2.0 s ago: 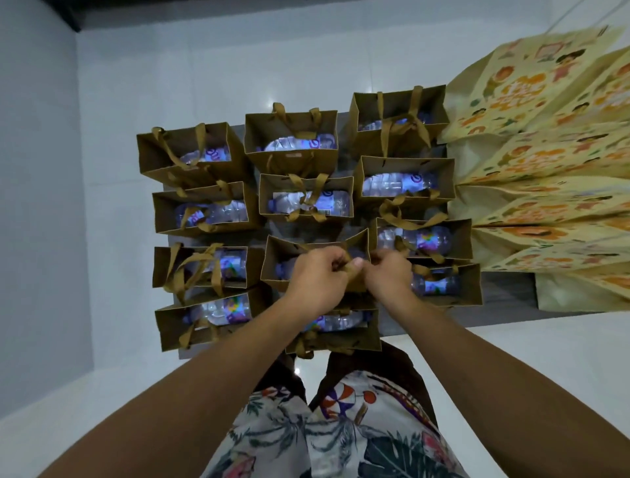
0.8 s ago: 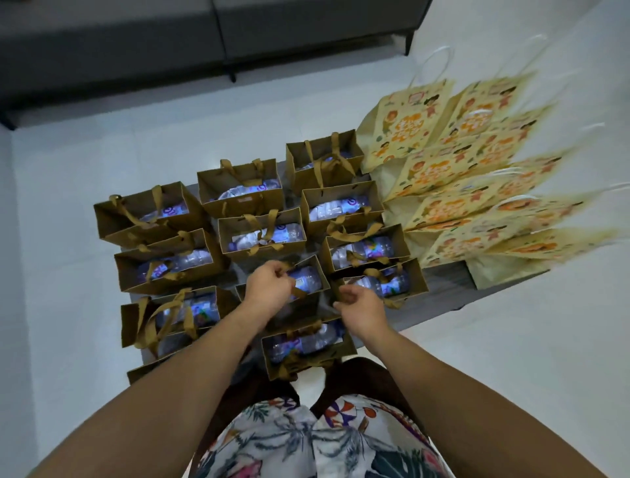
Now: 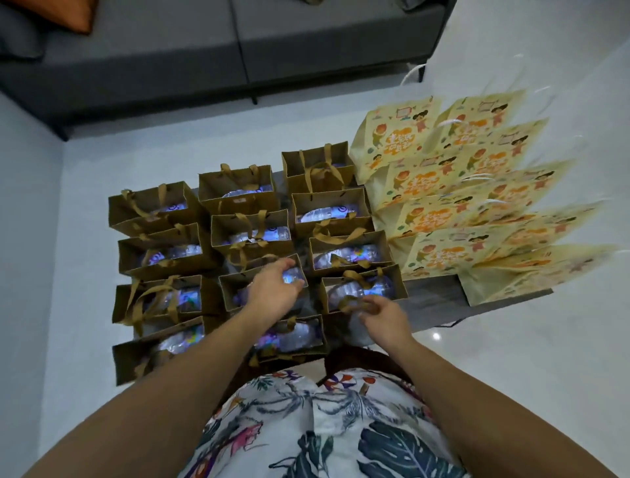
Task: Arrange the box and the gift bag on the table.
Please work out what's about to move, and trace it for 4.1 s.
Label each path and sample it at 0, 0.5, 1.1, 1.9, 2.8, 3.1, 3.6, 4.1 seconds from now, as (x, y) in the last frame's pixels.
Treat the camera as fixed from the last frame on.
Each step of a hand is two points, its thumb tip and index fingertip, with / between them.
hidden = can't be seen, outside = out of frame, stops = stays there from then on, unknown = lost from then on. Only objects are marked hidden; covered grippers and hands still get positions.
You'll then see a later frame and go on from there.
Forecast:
brown paper bag with water bottle: (348, 253) (348, 253) (348, 252) (341, 249) (339, 253) (336, 258) (340, 253) (350, 250)
left hand: (302, 279)/(293, 257) (343, 322)/(328, 306) (336, 339)/(324, 322) (328, 336)/(315, 322) (297, 363)/(297, 346) (294, 348)/(297, 346) (288, 317)/(288, 323) (296, 323)/(297, 331)
right hand: (363, 314)/(362, 300) (390, 308)/(380, 301) (362, 255)/(359, 254) (354, 255)/(339, 229) (356, 238)/(356, 236) (347, 242)/(355, 243) (350, 241)/(356, 240) (364, 229)/(378, 237)

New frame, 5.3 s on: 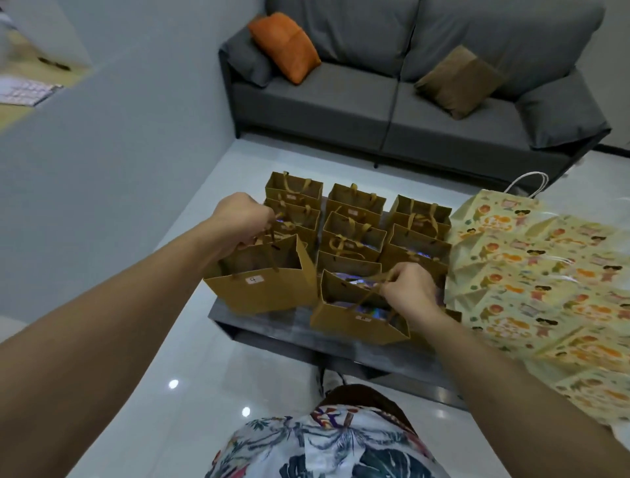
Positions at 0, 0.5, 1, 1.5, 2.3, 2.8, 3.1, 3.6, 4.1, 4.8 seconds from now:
brown paper bag with water bottle: (264, 278) (266, 243) (299, 217) (321, 184) (346, 168) (374, 162) (401, 160) (412, 159) (412, 163) (422, 150)
brown paper bag with water bottle: (359, 309) (335, 308) (338, 313) (339, 306) stops
brown paper bag with water bottle: (420, 217) (420, 217) (420, 217) (420, 217) (420, 217) (420, 217) (424, 219) (427, 221) (429, 218) (459, 160)
left hand: (270, 214)/(268, 228) (264, 199)/(262, 214) (298, 172)/(297, 184) (325, 142)/(321, 150) (347, 135)/(341, 146) (381, 125)/(378, 137) (403, 129)/(401, 140) (417, 126)/(417, 134) (416, 130)/(415, 138) (436, 112)/(432, 122)
right hand: (381, 285)/(382, 283) (350, 294)/(350, 291) (349, 275)/(354, 285) (361, 265)/(363, 272) (357, 262)/(353, 262) (401, 214)/(401, 213) (419, 227)/(427, 207) (431, 209)/(433, 216) (443, 220)/(440, 223) (485, 151)/(484, 155)

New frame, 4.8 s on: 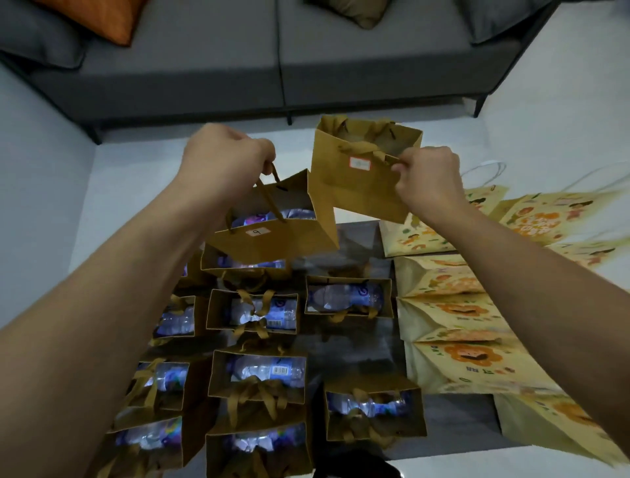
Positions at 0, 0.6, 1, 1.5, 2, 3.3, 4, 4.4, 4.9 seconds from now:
brown paper bag with water bottle: (276, 225) (331, 218) (352, 221) (355, 239) stops
brown paper bag with water bottle: (364, 168) (486, 217) (426, 283) (395, 299) (388, 324) (443, 426) (358, 370) (340, 314) (353, 332)
brown paper bag with water bottle: (348, 298) (348, 298) (348, 298) (348, 298) (348, 298) (355, 286) (243, 273) (234, 282) (269, 303)
left hand: (271, 146)/(272, 169) (353, 157)/(354, 171) (367, 197)/(363, 205) (371, 211)/(369, 217) (341, 240)/(340, 238) (353, 292)/(342, 295) (234, 267)/(238, 265) (218, 282)/(217, 282) (252, 313)/(254, 310)
right hand: (396, 158)/(398, 160) (582, 225)/(566, 226) (489, 316)/(483, 319) (445, 344)/(434, 340) (453, 361)/(428, 371) outside (387, 365)/(389, 370) (369, 322)/(365, 320) (381, 320)/(385, 322)

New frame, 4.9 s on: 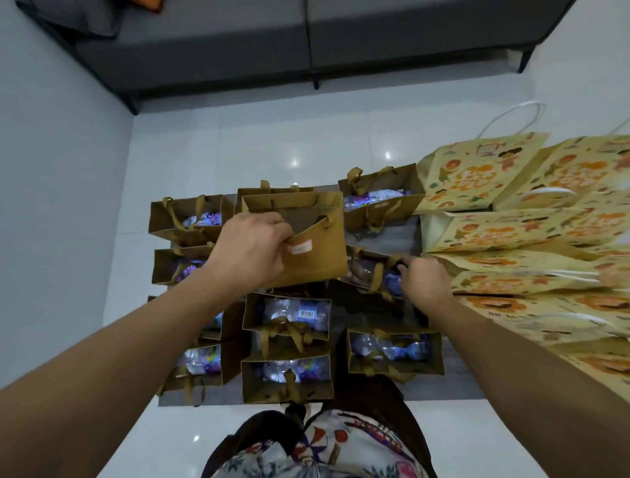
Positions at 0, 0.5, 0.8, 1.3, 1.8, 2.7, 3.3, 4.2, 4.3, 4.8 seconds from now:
brown paper bag with water bottle: (380, 197) (380, 197) (380, 197) (380, 197) (380, 197) (380, 197) (380, 197) (372, 199) (374, 201) (371, 206)
brown paper bag with water bottle: (376, 275) (382, 271) (387, 268) (395, 262) (395, 262) (395, 262) (382, 256) (365, 244) (364, 246) (371, 246)
brown paper bag with water bottle: (297, 239) (362, 307) (379, 311) (385, 294) (391, 298) (378, 303) (385, 307) stops
left hand: (283, 243)/(284, 242) (356, 312)/(360, 311) (368, 325)/(371, 323) (374, 314)/(374, 312) (376, 317)/(374, 307) (352, 326)/(355, 323) (336, 257)/(333, 263) (336, 239)/(333, 246) (336, 239)/(333, 245) (338, 257)/(333, 258)
right hand: (404, 266)/(408, 269) (410, 287)/(407, 291) (428, 306)/(422, 304) (435, 296)/(427, 294) (454, 326)/(446, 307) (432, 317)/(424, 304) (421, 262)/(422, 264) (377, 220)/(371, 218) (379, 223)/(370, 223) (403, 235)/(404, 219)

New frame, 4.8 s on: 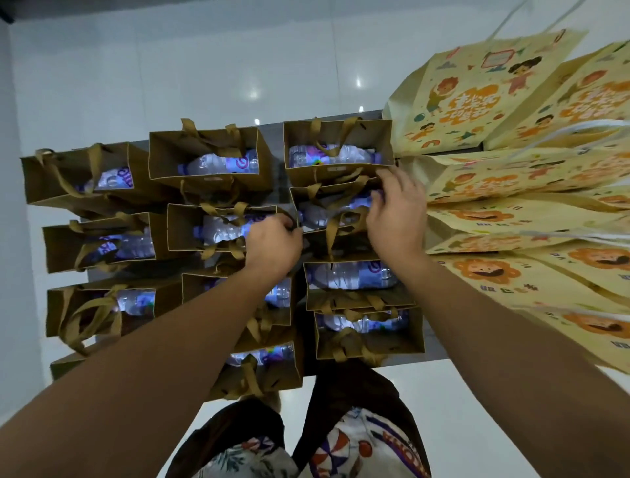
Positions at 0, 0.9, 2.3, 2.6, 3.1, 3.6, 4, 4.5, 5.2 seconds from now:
brown paper bag with water bottle: (368, 332) (368, 332) (371, 337) (372, 344) (406, 389) (427, 390) stops
left hand: (295, 224)/(291, 224) (300, 260)/(299, 256) (338, 356)/(339, 345) (340, 376)/(340, 370) (378, 401)/(373, 381) (538, 429)/(523, 373) (609, 388)/(580, 329) outside outside
right hand: (379, 191)/(381, 169) (412, 278)/(412, 276) (401, 343)/(395, 333) (403, 371)/(394, 357) (442, 413)/(434, 381) (596, 471)/(605, 414) outside outside outside

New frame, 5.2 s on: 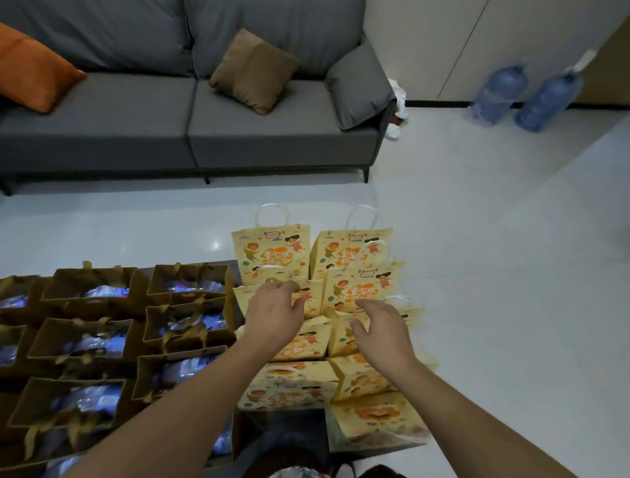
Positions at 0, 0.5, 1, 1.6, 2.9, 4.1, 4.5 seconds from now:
yellow cartoon gift bag: (273, 252) (273, 252) (273, 252) (273, 252) (273, 252) (285, 256) (285, 251)
yellow cartoon gift bag: (356, 330) (356, 330) (356, 330) (380, 326) (375, 328) (355, 312) (362, 315)
left hand: (303, 293)/(298, 283) (337, 289)/(333, 281) (349, 289)/(341, 281) (363, 319)/(369, 305) (345, 286)/(340, 284) (289, 222)/(283, 231) (293, 196)/(283, 205)
right hand: (352, 316)/(357, 298) (398, 295)/(399, 283) (413, 277)/(413, 269) (420, 318)/(408, 300) (374, 311)/(385, 299) (354, 295)/(383, 296) (369, 286)/(399, 295)

